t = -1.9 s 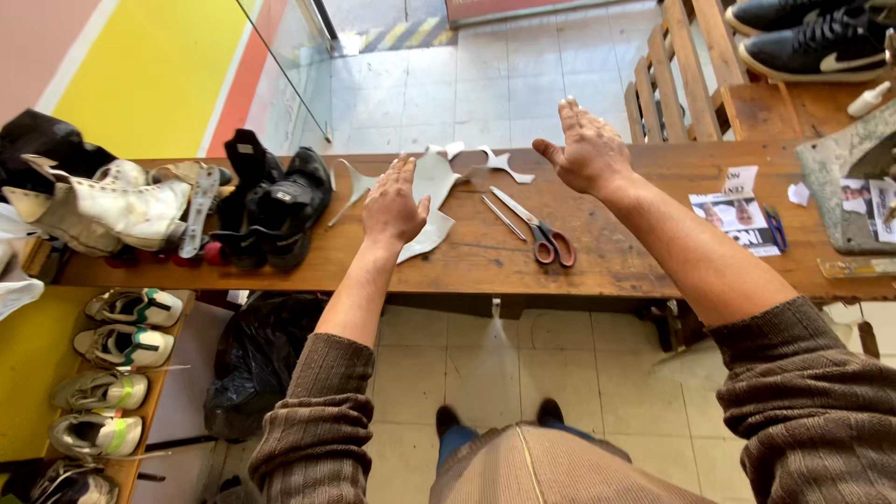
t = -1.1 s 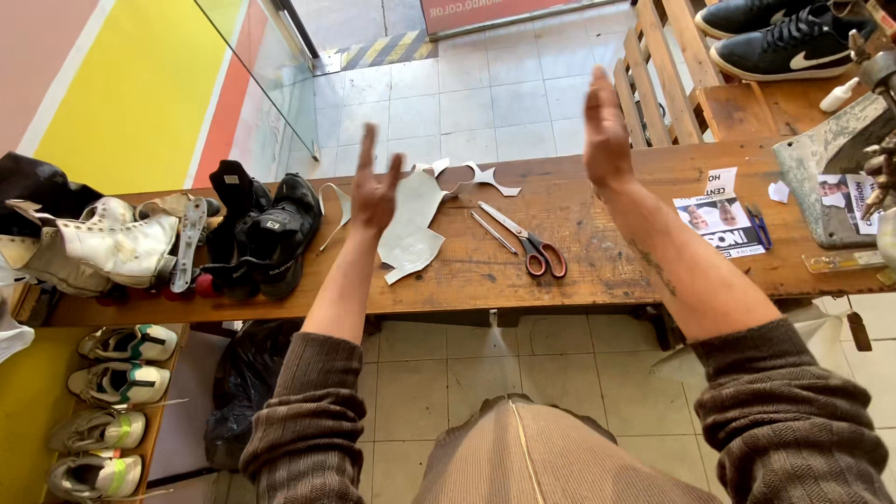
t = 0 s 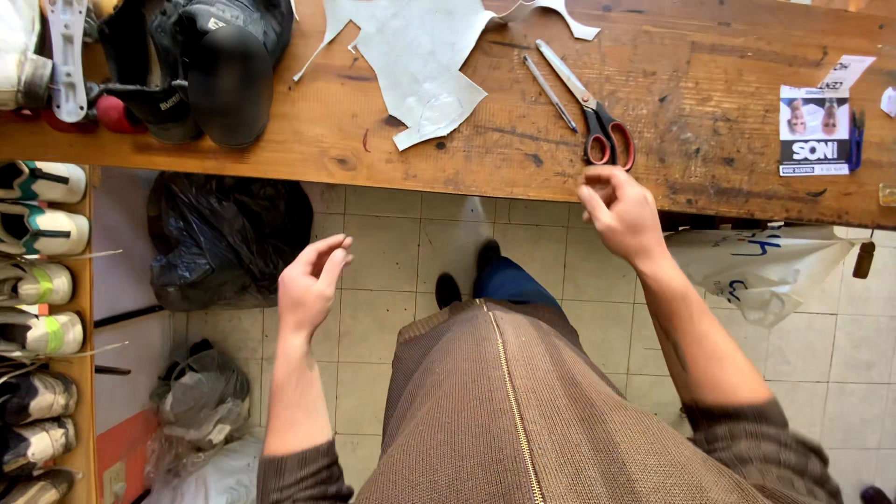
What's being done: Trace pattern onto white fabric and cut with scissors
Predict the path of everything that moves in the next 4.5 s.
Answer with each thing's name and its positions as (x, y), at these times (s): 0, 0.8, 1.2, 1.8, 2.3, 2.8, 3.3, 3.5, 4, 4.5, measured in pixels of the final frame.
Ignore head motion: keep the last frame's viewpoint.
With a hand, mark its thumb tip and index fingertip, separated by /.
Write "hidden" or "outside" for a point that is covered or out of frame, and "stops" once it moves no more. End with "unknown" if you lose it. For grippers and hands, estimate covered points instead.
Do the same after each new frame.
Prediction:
clear ballpoint pen with blue tip: (550, 92) (634, 81) (581, 106) (492, 98) (491, 102) (477, 106) (477, 111) (476, 110) (475, 108) (473, 97)
left hand: (343, 254)/(344, 237) (368, 153)/(372, 148) (457, 162)/(453, 140) (479, 138)/(453, 99) (481, 145)/(448, 106) (483, 150)/(449, 108) (490, 156)/(451, 113) (490, 158)/(448, 114) (490, 152)/(446, 112) (485, 148)/(441, 111)
right hand: (577, 190)/(582, 176) (593, 94)/(595, 95) (569, 103)/(561, 87) (477, 104)/(458, 96) (478, 110)/(460, 99) (467, 111)/(447, 105) (470, 116)/(447, 107) (470, 117)/(447, 108) (467, 115)/(446, 107) (465, 113)/(447, 95)

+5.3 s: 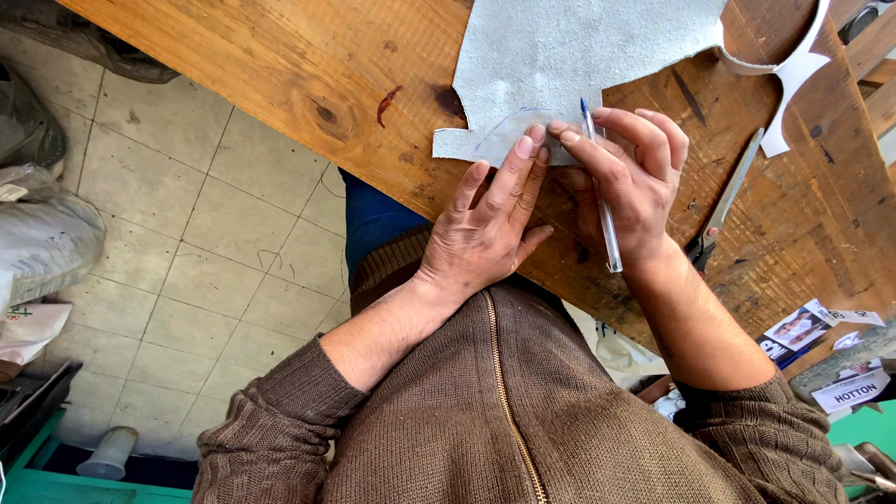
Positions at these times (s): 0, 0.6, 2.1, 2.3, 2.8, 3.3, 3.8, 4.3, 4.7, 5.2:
clear ballpoint pen with blue tip: (601, 185) (638, 200) (603, 181) (607, 184) (606, 182) (627, 185) (688, 174) (668, 178) stops
small transparent plastic template: (518, 137) (526, 137) (530, 137) (536, 137) (549, 131) (559, 131) (556, 132) stops
left hand: (555, 220)/(546, 152) (559, 220)/(550, 149) (536, 230)/(514, 149) (521, 214)/(524, 152) (560, 142)/(578, 125) (561, 132)/(576, 128) (560, 133)/(573, 128) (557, 127)/(569, 124) stops
right hand: (572, 181)/(563, 136) (593, 185)/(592, 135) (580, 158)/(575, 144) (586, 158)/(578, 144) (587, 164)/(580, 145) (618, 175)/(594, 153) (621, 160)/(615, 154) (594, 160)/(597, 160) stops

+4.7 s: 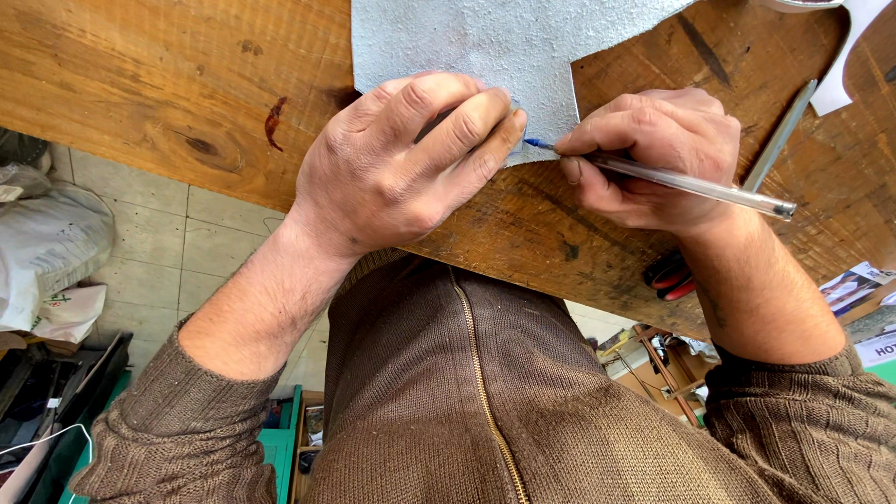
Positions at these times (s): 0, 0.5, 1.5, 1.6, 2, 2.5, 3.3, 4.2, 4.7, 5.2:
clear ballpoint pen with blue tip: (659, 176) (658, 180) (599, 218) (597, 216) (601, 215) (606, 216) (753, 178) (682, 125) stops
left hand: (498, 135)/(516, 119) (498, 133)/(514, 120) (511, 140)/(521, 117) (508, 143)/(522, 117) (513, 149)/(522, 129) (501, 180)/(522, 139) (504, 175)/(526, 130) (495, 171)/(520, 126) stops
right hand: (562, 152)/(567, 148) (557, 156)/(562, 152) (577, 194)/(539, 169) (569, 187)/(542, 169) (576, 184)/(542, 162) (580, 183)/(545, 161) (653, 152)/(632, 117) (557, 100)/(560, 95) stops

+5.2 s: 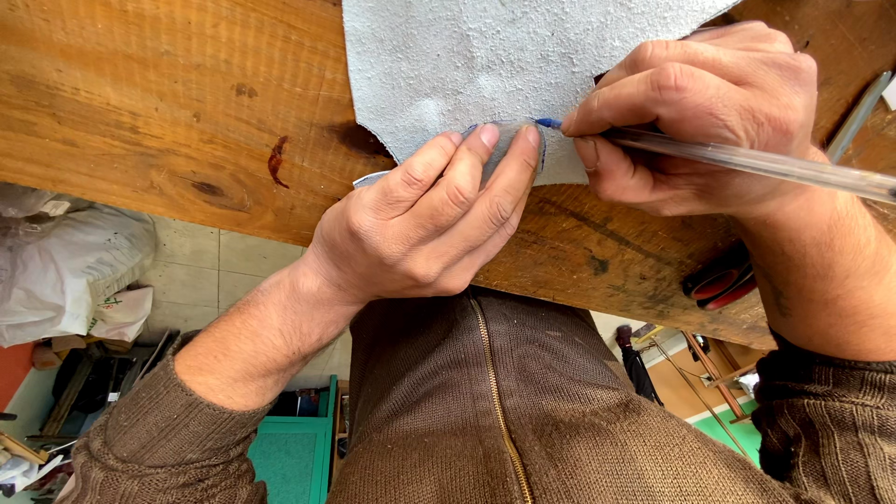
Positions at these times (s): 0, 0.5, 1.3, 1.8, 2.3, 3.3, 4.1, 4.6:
clear ballpoint pen with blue tip: (721, 155) (721, 156) (721, 160) (725, 169) (723, 173) (713, 197) (747, 182) (598, 250)
right hand: (575, 123)/(579, 122) (575, 121)/(577, 125) (576, 127)/(581, 135) (575, 138)/(578, 143) (576, 143)/(576, 151) (574, 173)/(570, 176) (632, 152)/(625, 135) (586, 213)/(557, 185)

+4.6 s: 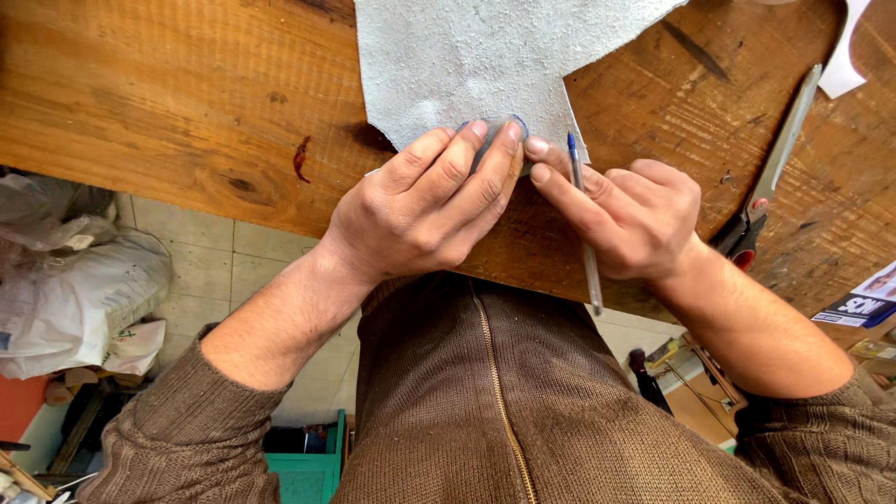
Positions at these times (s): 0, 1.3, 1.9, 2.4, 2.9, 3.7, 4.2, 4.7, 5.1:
clear ballpoint pen with blue tip: (584, 224) (571, 226) (594, 218) (689, 205) (627, 144) (547, 49) (582, 53) (580, 58) (576, 58)
small transparent plastic template: (490, 146) (483, 150) (481, 148) (487, 145) (489, 145) (481, 146) (477, 152) stops
left hand: (500, 193)/(520, 147) (560, 226)/(518, 157) (556, 227)/(513, 149) (556, 226)/(519, 148) (553, 223)/(519, 146) (554, 224)/(514, 148) (551, 223)/(513, 153) (554, 227)/(516, 152) (546, 227)/(516, 149)
right hand: (571, 193)/(543, 169) (582, 210)/(526, 163) (573, 192)/(547, 159) (603, 178)/(611, 157) (523, 127)/(534, 114) (522, 95)/(499, 87) (510, 122)/(497, 129) (508, 116)/(482, 112) (504, 114)/(478, 109)

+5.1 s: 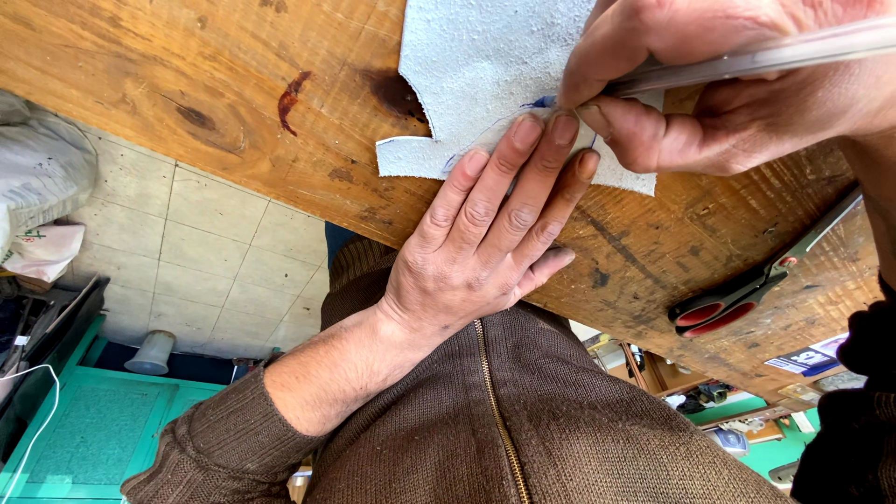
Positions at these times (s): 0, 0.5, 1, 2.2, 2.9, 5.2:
clear ballpoint pen with blue tip: (728, 66) (731, 60) (732, 62) (743, 63) (750, 62) hidden
right hand: (600, 112)/(567, 96) (605, 112)/(586, 112) (606, 109)/(574, 92) (615, 118)/(592, 98) (631, 105)/(611, 101) unknown

